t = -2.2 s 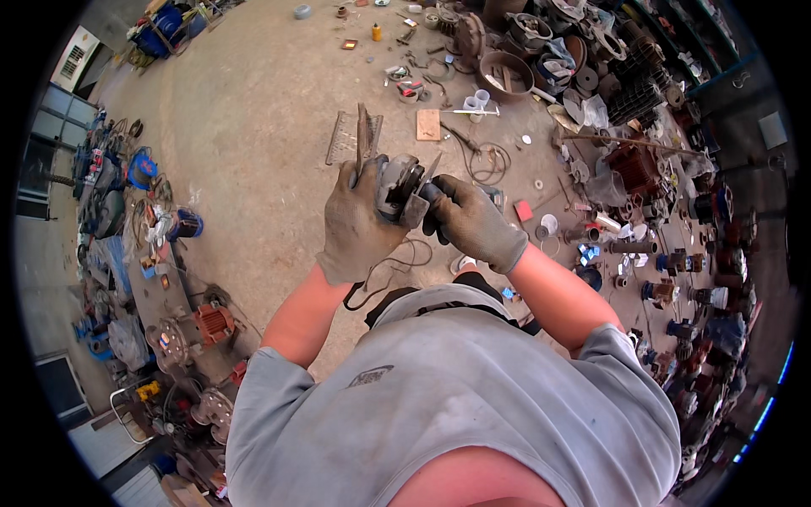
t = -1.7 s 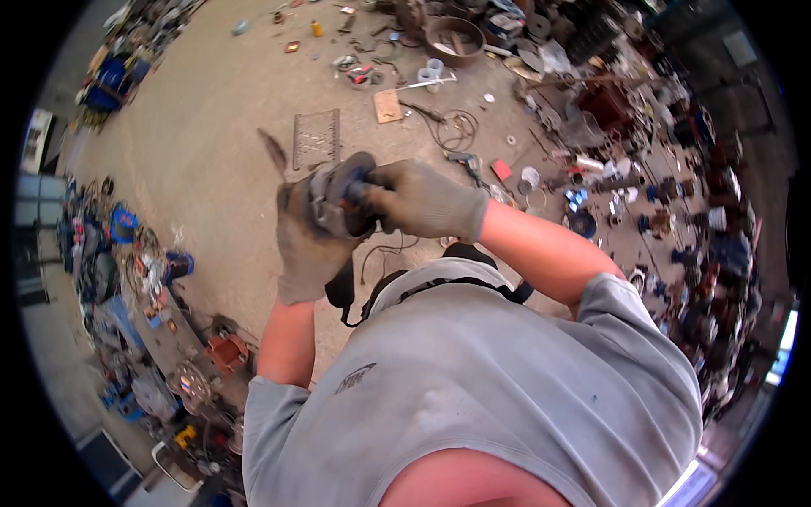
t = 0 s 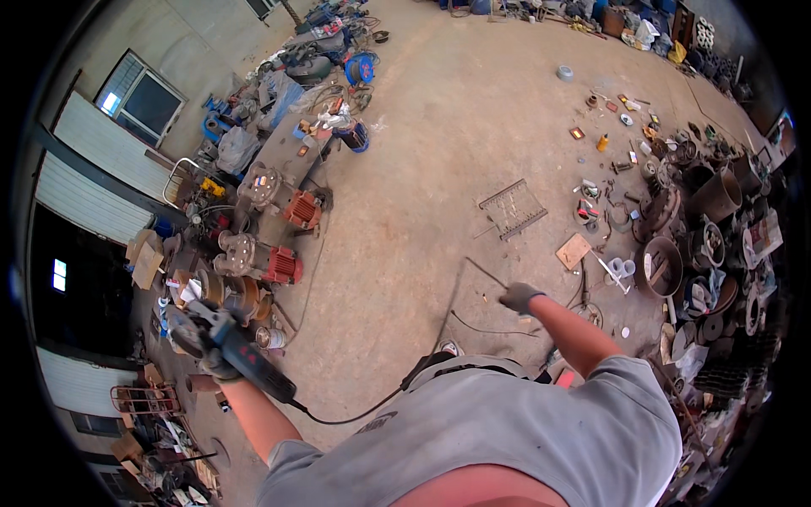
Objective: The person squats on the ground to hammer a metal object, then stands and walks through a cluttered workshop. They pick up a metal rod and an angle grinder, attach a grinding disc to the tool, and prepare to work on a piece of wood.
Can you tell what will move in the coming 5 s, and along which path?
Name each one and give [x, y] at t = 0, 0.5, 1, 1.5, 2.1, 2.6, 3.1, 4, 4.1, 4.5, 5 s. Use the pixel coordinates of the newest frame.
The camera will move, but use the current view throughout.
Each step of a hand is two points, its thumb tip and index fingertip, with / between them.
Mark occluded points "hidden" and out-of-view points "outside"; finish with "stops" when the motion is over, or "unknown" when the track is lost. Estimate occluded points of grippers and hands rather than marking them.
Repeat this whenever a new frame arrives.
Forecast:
blue angle grinder with power cord: [234, 349] [273, 302] [228, 256] [219, 175] [269, 99] [298, 40] [328, 17] [339, 30] [341, 35] [347, 51] [345, 54]
left hand: [206, 346]/[200, 308] [245, 299]/[246, 264] [196, 251]/[195, 218] [200, 160]/[188, 156] [251, 90]/[241, 90] [288, 32]/[282, 32] [326, 14]/[323, 13] [344, 29]/[343, 33] [345, 34]/[345, 37] [349, 48]/[351, 52] [343, 50]/[346, 54]
right hand: [501, 305]/[507, 308] [307, 288]/[311, 287] [471, 227]/[471, 224] [562, 188]/[567, 198] [565, 84]/[563, 84] [587, 63]/[587, 63] [476, 13]/[473, 13] [378, 30]/[377, 34] [377, 36]/[378, 41] [375, 59]/[377, 63] [370, 72]/[371, 75]

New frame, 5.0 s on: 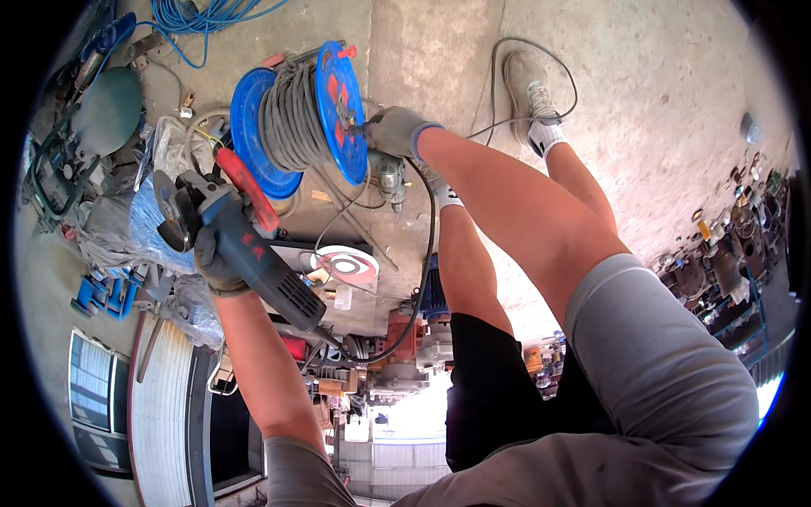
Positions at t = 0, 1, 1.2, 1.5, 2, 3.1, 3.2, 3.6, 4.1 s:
blue angle grinder with power cord: [243, 248] [255, 247] [263, 244] [316, 229] [698, 371] hidden hidden hidden hidden
left hand: [207, 241]/[211, 195] [201, 247]/[215, 201] [216, 230]/[217, 199] [296, 196]/[277, 177] [657, 408]/[673, 369] unknown
right hand: [366, 144]/[367, 138] [357, 134]/[362, 134] [359, 132]/[371, 122] [394, 270]/[397, 210] [641, 428]/[654, 387] [726, 445]/[741, 412] [731, 441]/[744, 405] unknown

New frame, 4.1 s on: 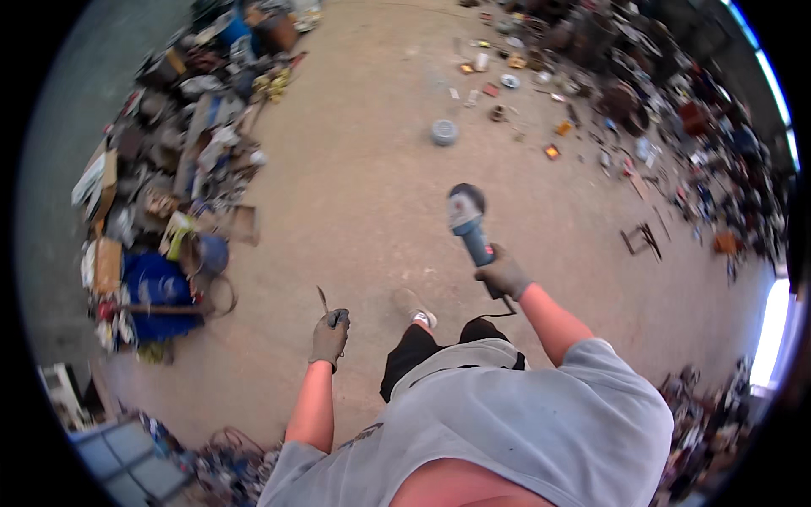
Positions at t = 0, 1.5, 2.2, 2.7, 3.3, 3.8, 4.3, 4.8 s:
blue angle grinder with power cord: [473, 236] [359, 120] [349, 143] [326, 144] [312, 145] [315, 145] [300, 155] [298, 150]
left hand: [344, 315]/[345, 314] [222, 145]/[217, 155] [237, 113]/[237, 116] [243, 117]/[243, 115] [246, 113]/[243, 109] [235, 108]/[232, 104] [259, 122]/[250, 120] [264, 117]/[258, 115]
right hand: [477, 275]/[485, 249] [349, 121]/[361, 127] [337, 147]/[350, 146] [316, 147]/[327, 145] [302, 148]/[314, 146] [301, 149]/[316, 147] [283, 155]/[303, 158] [283, 153]/[299, 154]

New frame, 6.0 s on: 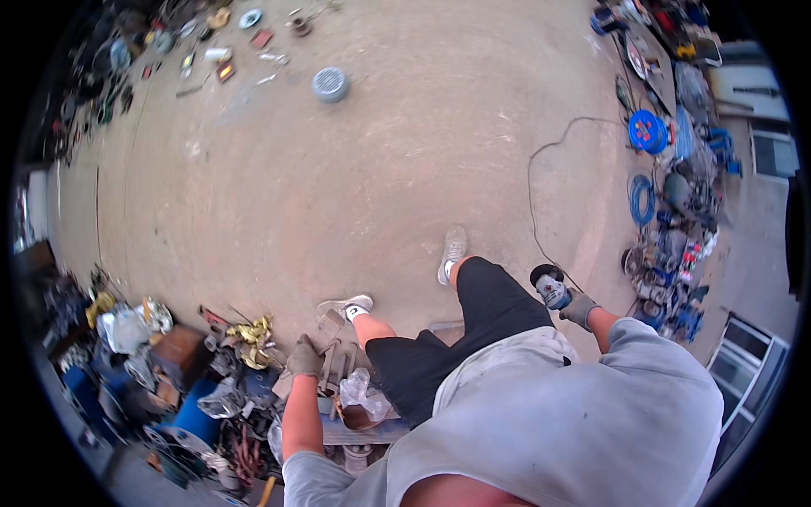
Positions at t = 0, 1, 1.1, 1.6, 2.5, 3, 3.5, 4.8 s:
blue angle grinder with power cord: [555, 293] [624, 104] [617, 89] [605, 95] [598, 91] [598, 93] [602, 85] [598, 70]
thin dark metal piece: hidden [518, 25] [539, 20] [529, 54] [552, 73] [558, 68] stops
wooden plank: [314, 346] [518, 46] [536, 39] [525, 68] stops
left hand: [325, 355]/[307, 342] [529, 49]/[524, 39] [546, 42]/[542, 34] [536, 68]/[533, 63] [545, 74]/[545, 72] [569, 82]/[561, 83] [607, 79]/[598, 78] [602, 74]/[597, 79]
right hand: [563, 316]/[567, 296] [625, 110]/[631, 106] [616, 91]/[622, 90] [604, 94]/[599, 94] [599, 89]/[594, 91] [598, 90]/[593, 91] [598, 84]/[592, 86] [613, 83]/[611, 72]

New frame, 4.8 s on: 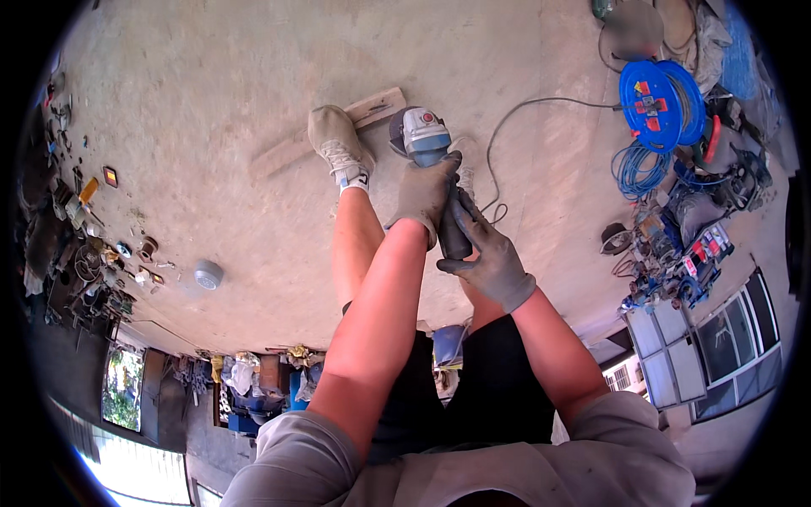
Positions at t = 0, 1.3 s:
blue angle grinder with power cord: [433, 162] [416, 147]
left hand: [456, 157]/[449, 161] [427, 142]/[426, 144]
right hand: [446, 264]/[457, 200] [415, 162]/[412, 169]

